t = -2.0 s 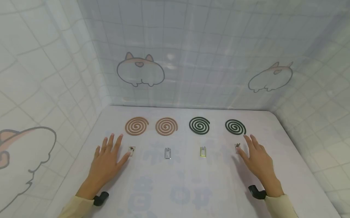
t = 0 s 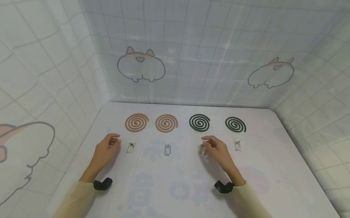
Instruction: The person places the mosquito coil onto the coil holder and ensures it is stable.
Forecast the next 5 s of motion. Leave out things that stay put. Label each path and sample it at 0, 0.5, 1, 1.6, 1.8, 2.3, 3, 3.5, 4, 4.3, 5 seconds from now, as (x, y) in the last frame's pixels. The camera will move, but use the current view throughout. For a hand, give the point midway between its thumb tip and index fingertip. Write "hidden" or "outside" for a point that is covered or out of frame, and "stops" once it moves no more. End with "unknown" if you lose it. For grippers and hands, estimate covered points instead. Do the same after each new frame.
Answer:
left hand: (113, 139) (114, 137) (116, 135) (119, 132) (119, 132) (118, 128) (115, 125) (114, 124) (115, 123) (117, 124) (119, 127)
right hand: (198, 142) (187, 139) (173, 139) (157, 139) (154, 139) (143, 137) (138, 132) (137, 130) (141, 127) stops

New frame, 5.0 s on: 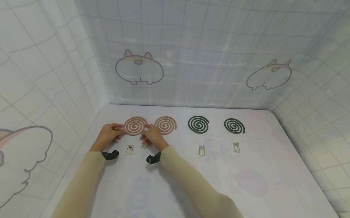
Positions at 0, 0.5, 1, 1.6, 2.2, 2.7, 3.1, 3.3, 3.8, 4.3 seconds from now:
brown spiral mosquito coil: (136, 126) (135, 126) (135, 126) (135, 127) (134, 128) (134, 130) (133, 129) (132, 129) (131, 131) (129, 137)
left hand: (118, 130) (117, 130) (117, 131) (118, 126) (118, 129) (118, 130) (117, 131) (116, 131) (115, 132) (113, 138)
right hand: (137, 128) (137, 127) (135, 127) (137, 128) (137, 129) (137, 129) (136, 129) (136, 128) (135, 130) (133, 135)

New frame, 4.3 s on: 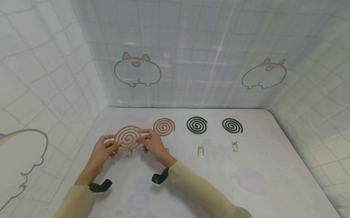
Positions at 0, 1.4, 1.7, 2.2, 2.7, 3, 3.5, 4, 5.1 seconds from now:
brown spiral mosquito coil: (128, 138) (129, 146) stops
right hand: (132, 136) (132, 143) (130, 144) stops

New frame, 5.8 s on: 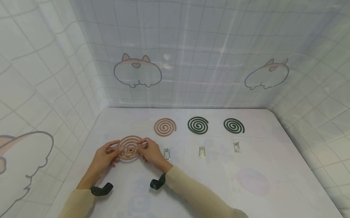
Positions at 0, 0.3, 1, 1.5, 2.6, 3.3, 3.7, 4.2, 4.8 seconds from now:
left hand: (114, 145) (115, 146) (112, 146) (112, 151) (116, 154) stops
right hand: (130, 147) (130, 147) (123, 149) stops

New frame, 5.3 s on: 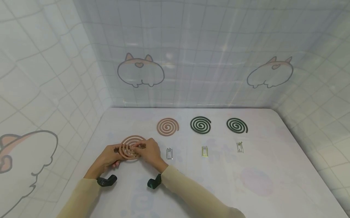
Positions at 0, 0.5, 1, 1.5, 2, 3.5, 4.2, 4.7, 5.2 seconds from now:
left hand: (120, 152) (121, 152) (121, 152) (122, 152) (120, 153) (116, 150) (116, 143) (127, 138) (137, 135)
right hand: (127, 149) (127, 149) (127, 149) (127, 149) (128, 149) (134, 149) (140, 143) (151, 137) (162, 133)

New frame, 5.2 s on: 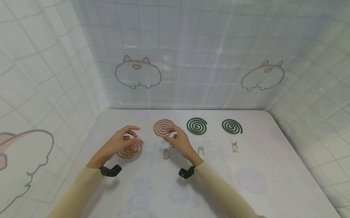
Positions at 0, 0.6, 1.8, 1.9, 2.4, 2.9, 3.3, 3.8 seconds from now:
left hand: (133, 135) (141, 128) (150, 127) (151, 127) (151, 128) (150, 130) stops
right hand: (158, 133) (164, 132) (165, 128) stops

